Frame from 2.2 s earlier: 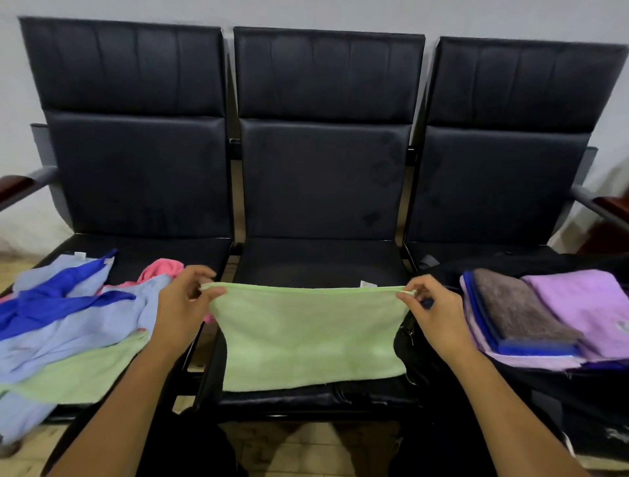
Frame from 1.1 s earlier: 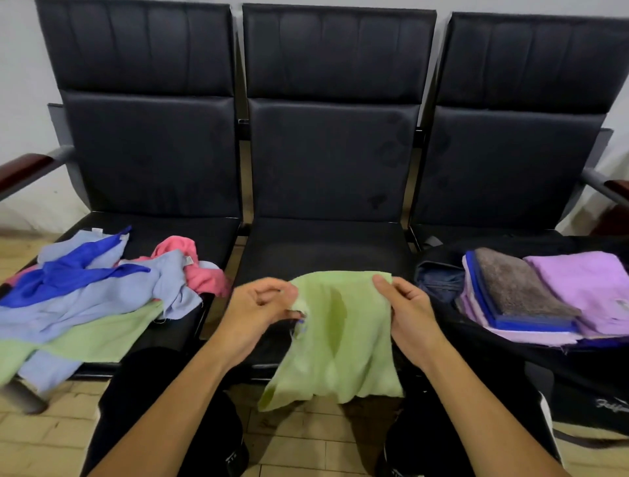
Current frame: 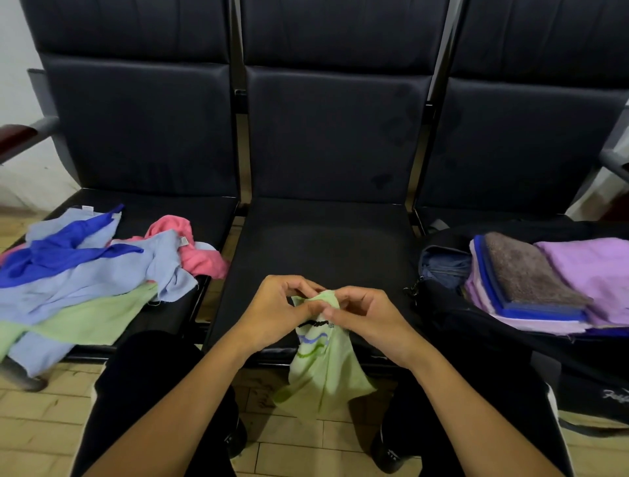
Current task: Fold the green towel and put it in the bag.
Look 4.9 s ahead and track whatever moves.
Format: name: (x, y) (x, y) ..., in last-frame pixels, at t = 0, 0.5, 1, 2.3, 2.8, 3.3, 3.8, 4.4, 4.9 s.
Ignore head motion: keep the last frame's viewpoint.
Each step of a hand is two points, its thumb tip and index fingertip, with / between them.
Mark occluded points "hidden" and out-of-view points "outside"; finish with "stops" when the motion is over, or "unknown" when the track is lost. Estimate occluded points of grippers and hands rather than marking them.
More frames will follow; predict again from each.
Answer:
light green striped towel: (324, 358) (328, 338) (312, 334) (332, 321) (328, 326) (331, 287) (335, 288) (324, 288) (335, 276)
left hand: (328, 305)/(323, 302) (302, 294)/(292, 295) (304, 280)/(297, 278) (274, 249)/(310, 260) (302, 290)/(310, 287) (294, 267)/(282, 260) (292, 270)/(303, 261) (271, 245)/(295, 247) (306, 252)/(305, 227)
right hand: (326, 309)/(318, 302) (363, 290)/(359, 288) (361, 291)/(347, 288) (358, 291)/(338, 285) (363, 285)/(351, 280) (381, 277)/(400, 277) (377, 271)/(369, 284) (374, 272)/(366, 268) (375, 278)/(377, 246)

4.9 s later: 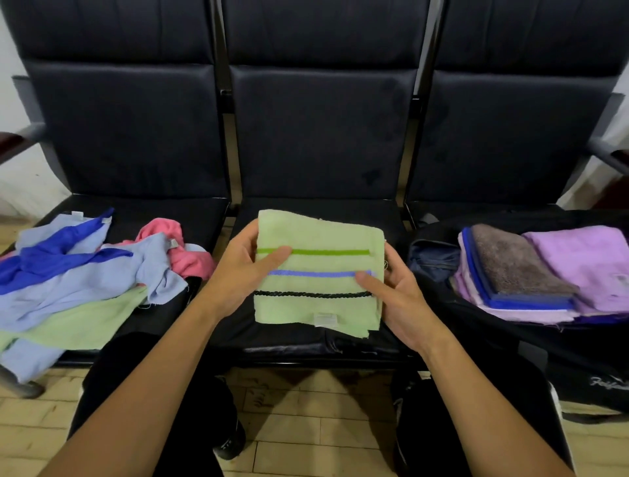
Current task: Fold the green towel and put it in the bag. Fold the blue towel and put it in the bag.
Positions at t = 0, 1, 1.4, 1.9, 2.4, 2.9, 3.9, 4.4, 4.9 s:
light green striped towel: (319, 271) (483, 251) (573, 254) (593, 259) (598, 261) stops
royal blue towel: (32, 259) (32, 259) (32, 259) (32, 259) (32, 259) (32, 259) (32, 259) (32, 259) outside
left hand: (287, 249)/(287, 224) (495, 257)/(477, 209) (572, 258)/(545, 207) (592, 278)/(575, 252) (551, 245)/(565, 256) (349, 202)/(362, 205) (139, 279)/(135, 270) (102, 275)/(100, 266) (97, 255)/(83, 231)
right hand: (358, 272)/(361, 241) (559, 251)/(543, 241) outside outside (577, 249)/(578, 240) (361, 200)/(351, 206) (147, 287)/(147, 265) (122, 274)/(125, 256) (100, 234)/(100, 244)

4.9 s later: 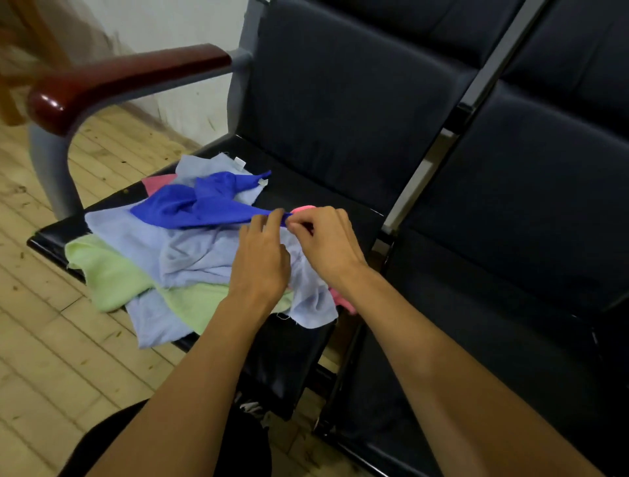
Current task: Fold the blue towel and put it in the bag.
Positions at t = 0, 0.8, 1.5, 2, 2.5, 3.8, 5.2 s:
royal blue towel: (201, 204) (395, 314) (462, 332) (445, 328) (411, 361) (440, 326) (403, 378)
left hand: (279, 243)/(278, 207) (616, 324)/(623, 324) (477, 310)/(477, 309) (488, 290)/(478, 296) (623, 453)/(610, 446) (463, 276)/(476, 287) (404, 354)/(404, 363)
right hand: (297, 223)/(289, 233) outside outside outside (562, 439)/(559, 389) outside (576, 448)/(592, 475)

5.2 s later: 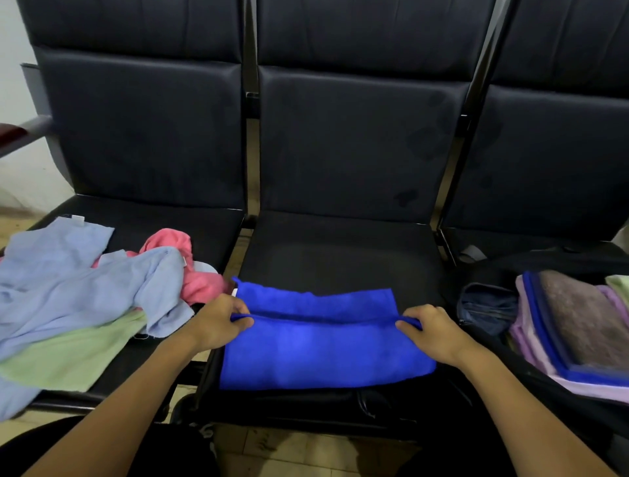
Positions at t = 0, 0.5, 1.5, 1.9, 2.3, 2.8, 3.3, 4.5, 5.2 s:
royal blue towel: (322, 339) (319, 323) (320, 319) (334, 251) (318, 323) (316, 331) (315, 336) stops
left hand: (250, 318)/(248, 326) (245, 286)/(244, 287) (245, 284)/(254, 277) (243, 251)/(251, 249) (230, 345)/(242, 345) (228, 354)/(235, 353) (208, 352)/(214, 357) (226, 355)/(226, 330) (233, 343)/(230, 319)
right hand: (399, 324)/(413, 338) (388, 294)/(389, 299) (379, 287)/(385, 293) (414, 276)/(407, 269) (411, 364)/(397, 366) (418, 365)/(407, 368) (434, 370)/(421, 374) (385, 359)/(398, 368) (347, 352)/(350, 353)

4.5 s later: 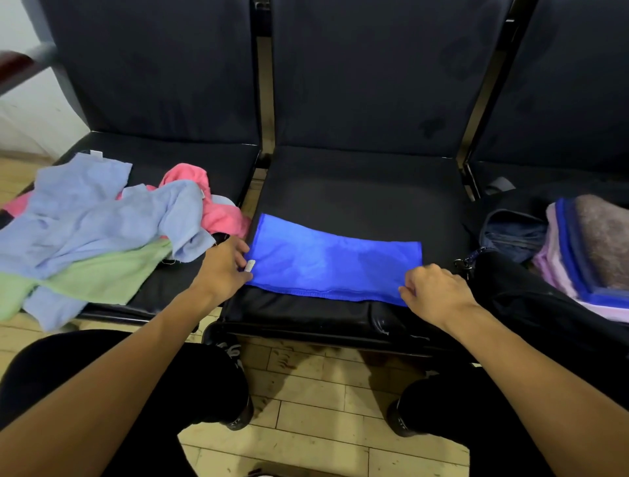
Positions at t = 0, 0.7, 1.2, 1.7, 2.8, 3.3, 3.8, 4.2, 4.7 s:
royal blue towel: (332, 266) (333, 266) (329, 265) (318, 252) (350, 246) (365, 255) (352, 270) (355, 270) (357, 272)
left hand: (248, 278)/(247, 256) (254, 268)/(251, 246) (250, 268)/(261, 234) (285, 239)/(295, 196) (359, 266)/(367, 227) (340, 263)/(345, 242) (316, 245)/(315, 238) (333, 256)/(325, 248) (329, 244)/(312, 244)
right hand: (402, 284)/(415, 292) (364, 279)/(368, 280) (359, 282)/(361, 277) (334, 247)/(329, 238) (370, 262)/(368, 256) (394, 268)/(398, 270) (381, 261)/(393, 274) (386, 264)/(389, 266) (396, 262)/(400, 264)

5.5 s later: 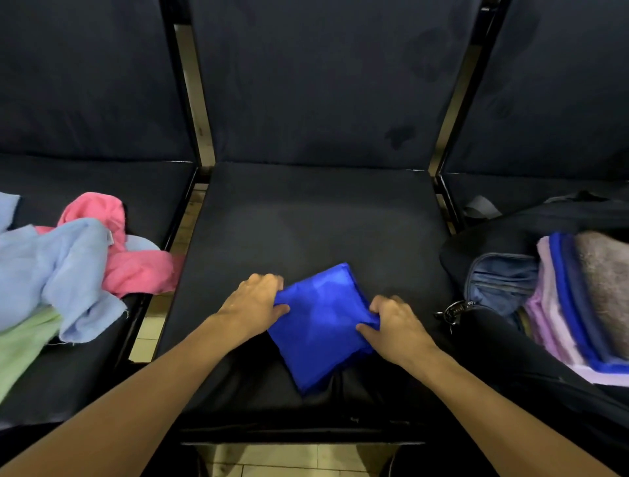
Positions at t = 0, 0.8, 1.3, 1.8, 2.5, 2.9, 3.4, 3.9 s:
royal blue towel: (322, 323) (354, 300) (569, 277) outside (614, 297) stops
left hand: (288, 304)/(280, 297) (330, 305)/(317, 258) (542, 285)/(547, 208) outside/(622, 221) outside/(627, 263) (610, 312)/(606, 268) (486, 302)/(516, 238) (172, 314)/(185, 265)
right hand: (359, 325)/(369, 319) (402, 297)/(385, 268) outside outside (612, 289)/(613, 260) (610, 291)/(618, 257) (491, 270)/(499, 221) (173, 292)/(179, 269)

